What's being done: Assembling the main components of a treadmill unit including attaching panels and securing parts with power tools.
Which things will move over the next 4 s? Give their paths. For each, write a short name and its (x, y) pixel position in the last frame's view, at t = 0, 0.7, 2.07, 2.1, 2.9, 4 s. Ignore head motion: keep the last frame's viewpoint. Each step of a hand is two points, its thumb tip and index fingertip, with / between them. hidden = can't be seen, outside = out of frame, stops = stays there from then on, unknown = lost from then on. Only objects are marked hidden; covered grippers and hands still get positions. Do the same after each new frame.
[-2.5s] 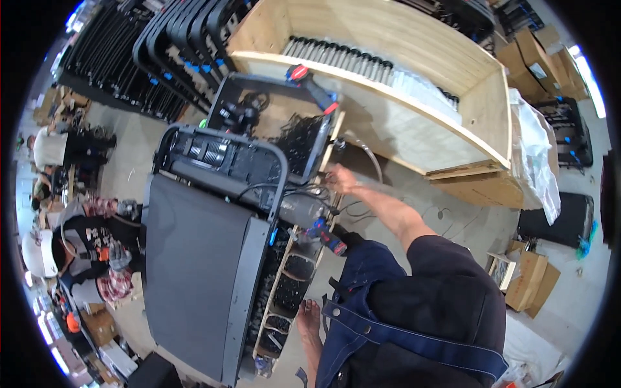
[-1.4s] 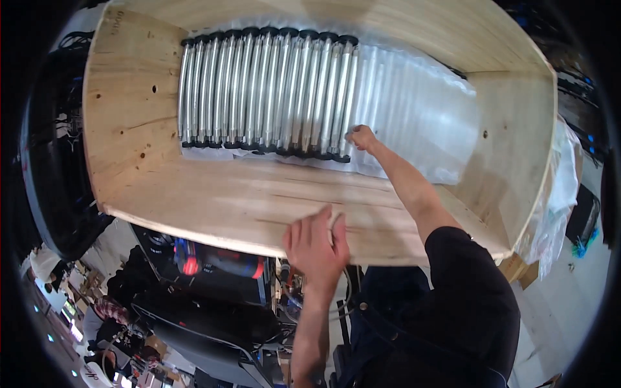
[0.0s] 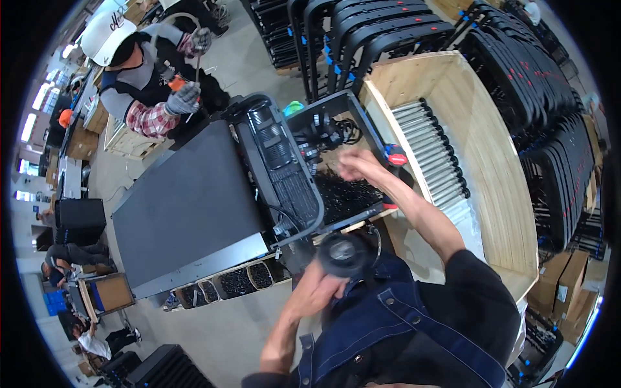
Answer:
steel roller with black pulley: (343, 258) (314, 234) (253, 215) (246, 217) (196, 120) (238, 166)
black drive belt loop: hidden (343, 135) (269, 187) (267, 172) (218, 95) (225, 104)
left hand: (343, 274)/(350, 265) (313, 235)/(322, 230) (275, 186)/(265, 175) (277, 174)/(263, 163) (214, 132)/(203, 125) (279, 250)/(278, 252)
right hand: (342, 159)/(340, 157) (346, 140)/(346, 142) (278, 202)/(262, 165) (270, 191)/(253, 155) (200, 94)/(218, 100) (218, 100)/(240, 100)

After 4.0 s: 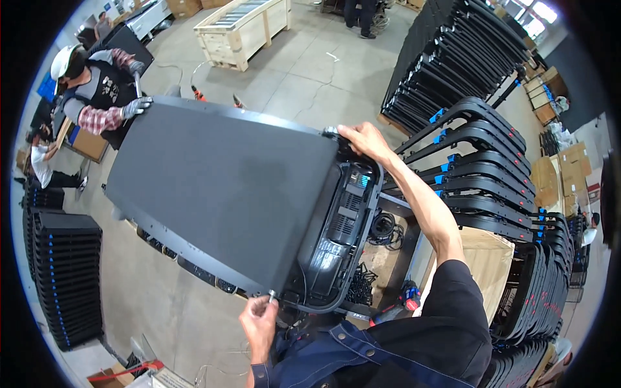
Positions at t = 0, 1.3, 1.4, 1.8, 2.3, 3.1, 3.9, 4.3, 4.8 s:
steel roller with black pulley: (303, 209) (314, 223) (320, 224) hidden hidden hidden hidden hidden hidden
black roller bolt: hidden hidden hidden hidden (345, 292) (284, 329) (310, 292) (305, 292) (304, 294)
left hand: (274, 302)/(270, 300) (292, 300)/(280, 295) (282, 297)/(271, 292) (281, 294)/(271, 291) (279, 292)/(274, 285) (278, 321)/(279, 316) (281, 276)/(295, 282) (280, 284)/(291, 286) (280, 285)/(284, 279)
right hand: (340, 129)/(354, 147) (355, 139)/(358, 153) (360, 138)/(362, 149) (353, 269)/(356, 268) (342, 290)/(343, 292) (287, 328)/(285, 327) (303, 297)/(307, 297) (301, 301)/(300, 296) (378, 311)/(391, 309)

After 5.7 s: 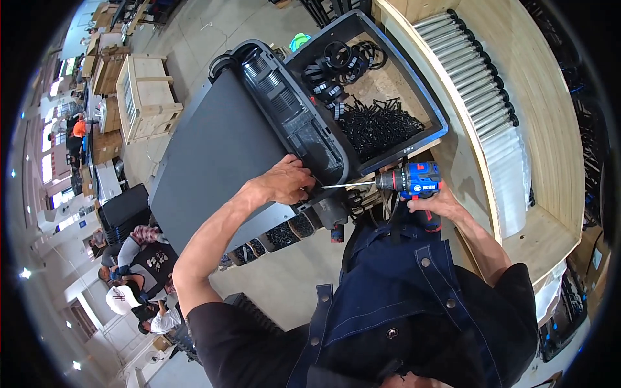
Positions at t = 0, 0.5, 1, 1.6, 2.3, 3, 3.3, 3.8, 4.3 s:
blue and red cordless drill with long bit: (415, 181) (411, 162) (400, 155) (409, 147) (435, 99) (429, 108) stops
left hand: (303, 198)/(304, 192) (303, 196)/(305, 191) (302, 198)/(307, 181) (247, 206)/(233, 199) (248, 208)/(234, 200) (221, 234)/(213, 225) (218, 238)/(209, 231) (217, 240)/(210, 232) (219, 244)/(211, 238)
right hand: (409, 205)/(406, 184) (411, 188)/(405, 174) (404, 183)/(399, 172) (411, 176)/(400, 157) (432, 114)/(442, 102) (307, 220)/(309, 211) (326, 189)/(337, 178) (329, 190)/(327, 184) (318, 185)/(320, 181)

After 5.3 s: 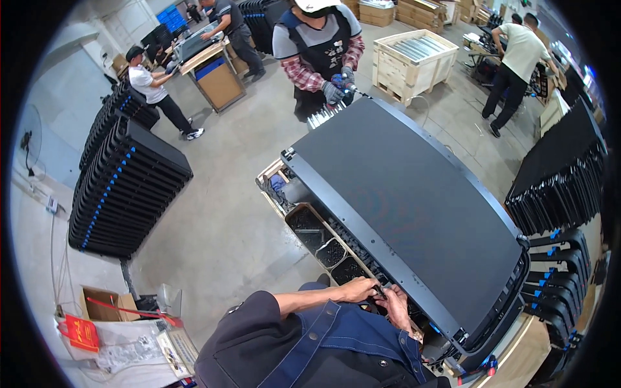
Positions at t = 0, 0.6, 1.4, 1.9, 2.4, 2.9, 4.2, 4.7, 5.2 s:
treadmill deck: (412, 209) (412, 209) (414, 208) (489, 229) (469, 231) (449, 246) (443, 253) stops
blue and red cordless drill with short bit: (394, 335) (394, 335) (394, 335) (394, 335) (394, 335) hidden (380, 342) (385, 348) (419, 351)
left hand: (375, 293)/(379, 289) (373, 287)/(381, 281) (347, 227)/(368, 220) (426, 88)/(443, 57) (465, 114)/(451, 107) (443, 161)/(442, 157) (360, 306)/(368, 304) (353, 302)/(353, 297) (394, 309)/(396, 309)
right hand: (385, 290)/(386, 289) (383, 287)/(380, 288) (413, 292)/(412, 283) (419, 279)/(414, 277) (419, 294)/(422, 284) (381, 313)/(375, 315) (376, 359)/(381, 351) (378, 363)/(381, 359) (408, 359)/(416, 349)

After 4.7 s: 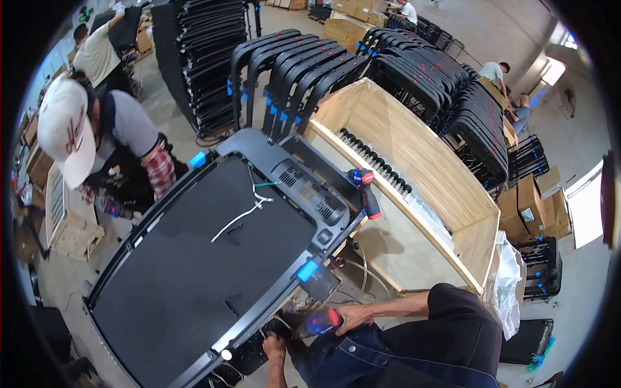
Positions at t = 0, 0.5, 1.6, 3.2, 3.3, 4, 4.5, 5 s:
blue and red cordless drill with short bit: (320, 322) (318, 304) (317, 276) (336, 249) (333, 249) (315, 249) (313, 254) (310, 251)
black L-shaped bracket: (231, 303) (231, 303) (226, 288) (277, 270) (277, 270) (279, 269) (287, 272) (281, 272)
small black screw: hidden (272, 330) (259, 289) hidden hidden hidden hidden hidden
left hand: (279, 337)/(274, 337) (264, 337)/(266, 332) (233, 291)/(227, 286) (279, 269)/(274, 265) (279, 269)/(274, 264) (277, 266)/(275, 265) (282, 262)/(280, 262) (287, 321)/(281, 320)
right hand: (336, 334)/(333, 328) (323, 327)/(313, 313) (320, 302)/(314, 290) (345, 264)/(343, 253) (343, 262)/(342, 251) (329, 261)/(325, 249) (326, 260)/(315, 251) (325, 252)/(312, 250)

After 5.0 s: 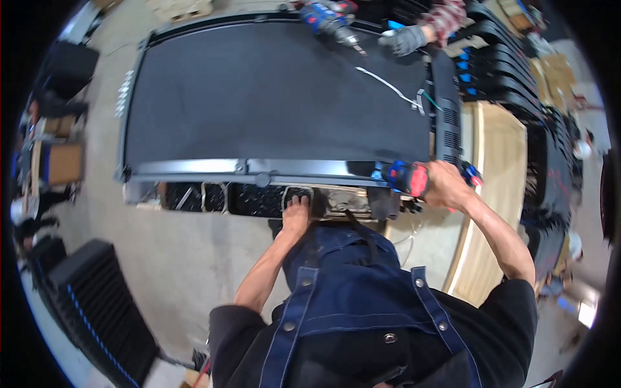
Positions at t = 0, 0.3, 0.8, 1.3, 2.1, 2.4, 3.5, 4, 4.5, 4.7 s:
blue and red cordless drill with short bit: (406, 178) (418, 191) (413, 220) (392, 217) (408, 219) (424, 193) (410, 184) (405, 197) (346, 224) (343, 214)
small black screw: hidden hidden (285, 205) (330, 204) (356, 196) (384, 187) hidden hidden hidden hidden
left hand: (309, 209)/(306, 202) (300, 210)/(296, 204) (292, 207)/(287, 203) (322, 205)/(325, 201) (349, 193)/(355, 198) (382, 188)/(392, 192) (428, 186)/(428, 175) (370, 183)/(355, 160) (261, 194)/(268, 177) (272, 191)/(266, 170)
right hand: (427, 191)/(418, 179) (431, 202)/(423, 187) (407, 239)/(408, 221) (390, 241)/(384, 219) (397, 240)/(398, 221) (423, 212)/(425, 199) (426, 202)/(429, 195) (433, 206)/(413, 180) (349, 242)/(357, 227) (342, 227)/(358, 213)

